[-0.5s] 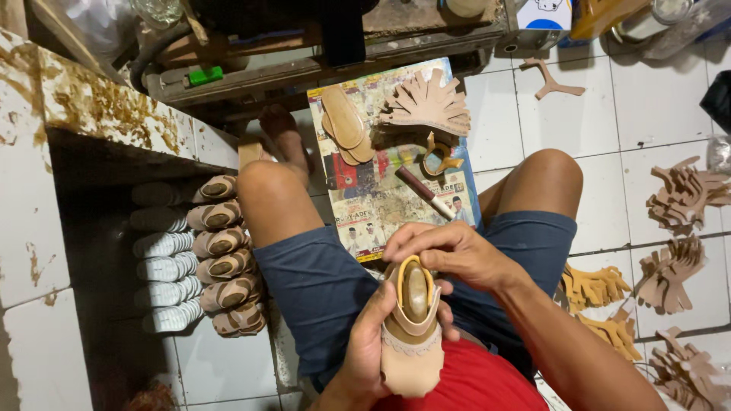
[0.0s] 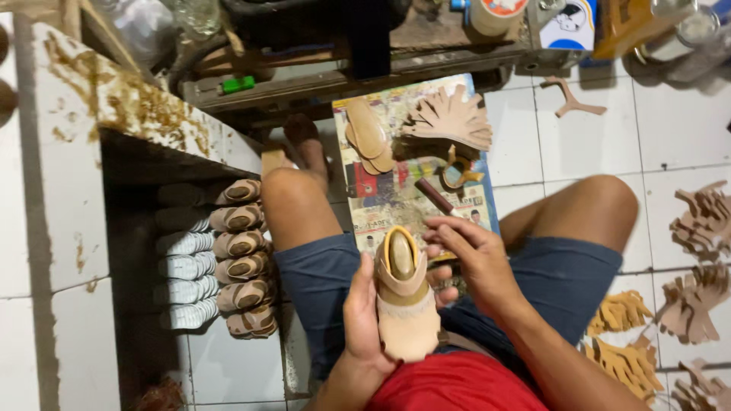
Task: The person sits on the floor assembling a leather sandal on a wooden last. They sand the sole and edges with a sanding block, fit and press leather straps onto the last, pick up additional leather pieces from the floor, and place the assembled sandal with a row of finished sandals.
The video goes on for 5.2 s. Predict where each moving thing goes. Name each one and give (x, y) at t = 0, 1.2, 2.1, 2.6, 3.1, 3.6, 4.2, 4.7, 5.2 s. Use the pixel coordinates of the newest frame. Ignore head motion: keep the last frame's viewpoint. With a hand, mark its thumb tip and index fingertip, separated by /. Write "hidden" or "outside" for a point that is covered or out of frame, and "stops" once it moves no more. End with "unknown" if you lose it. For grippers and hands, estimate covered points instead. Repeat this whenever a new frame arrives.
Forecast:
beige leather sandal on wooden last: (405, 295) (427, 259) (355, 208) (364, 231) (391, 224) (356, 275) (337, 282) (316, 302) (286, 304)
left hand: (361, 256)/(416, 243) (413, 282)/(404, 244) (337, 216)/(344, 186) (342, 227)/(357, 216) (385, 242)/(374, 226) (291, 279)/(313, 240) (271, 309)/(280, 261) (231, 329)/(280, 282) (231, 335)/(237, 301)
right hand: (445, 235)/(430, 227) (439, 320)/(459, 251) (366, 211)/(361, 166) (371, 225)/(347, 201) (390, 234)/(383, 218) (372, 253)/(359, 228) (384, 276)/(378, 261) (378, 281)/(373, 267) (370, 273)/(368, 265)

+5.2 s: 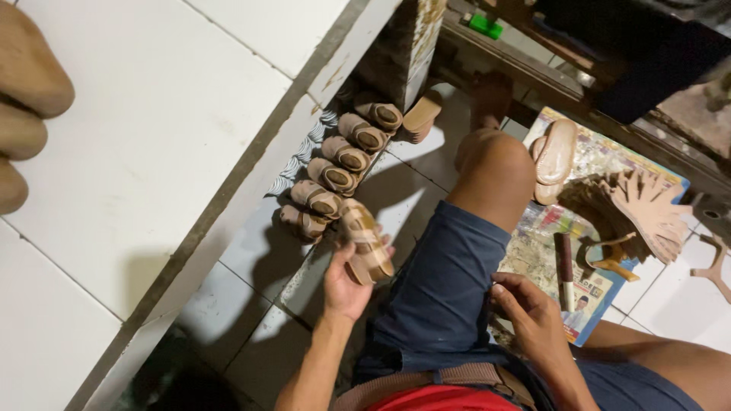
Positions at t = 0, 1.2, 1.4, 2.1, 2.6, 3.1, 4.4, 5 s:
beige leather sandal on wooden last: (364, 242) (293, 217) stops
beige leather sandal on wooden last: hidden hidden hidden hidden hidden hidden (350, 196) (509, 206)
maroon and white sanding stick: (564, 272) (564, 272) (564, 272) (564, 272) (553, 261) (556, 264) (560, 269) (488, 240)
left hand: (352, 241)/(362, 215) (297, 182)/(268, 191) (295, 181)/(263, 190) (353, 161)/(328, 142) (568, 103)/(566, 79) (613, 135)/(612, 83) (323, 178)/(357, 164) (529, 189)/(531, 165)
right hand: (496, 287)/(490, 276) (496, 301)/(497, 292) (492, 292)/(492, 283) (507, 293)/(507, 286) (564, 237)/(586, 222) (597, 254)/(612, 242) (563, 279)/(551, 264) (526, 264)/(535, 235)

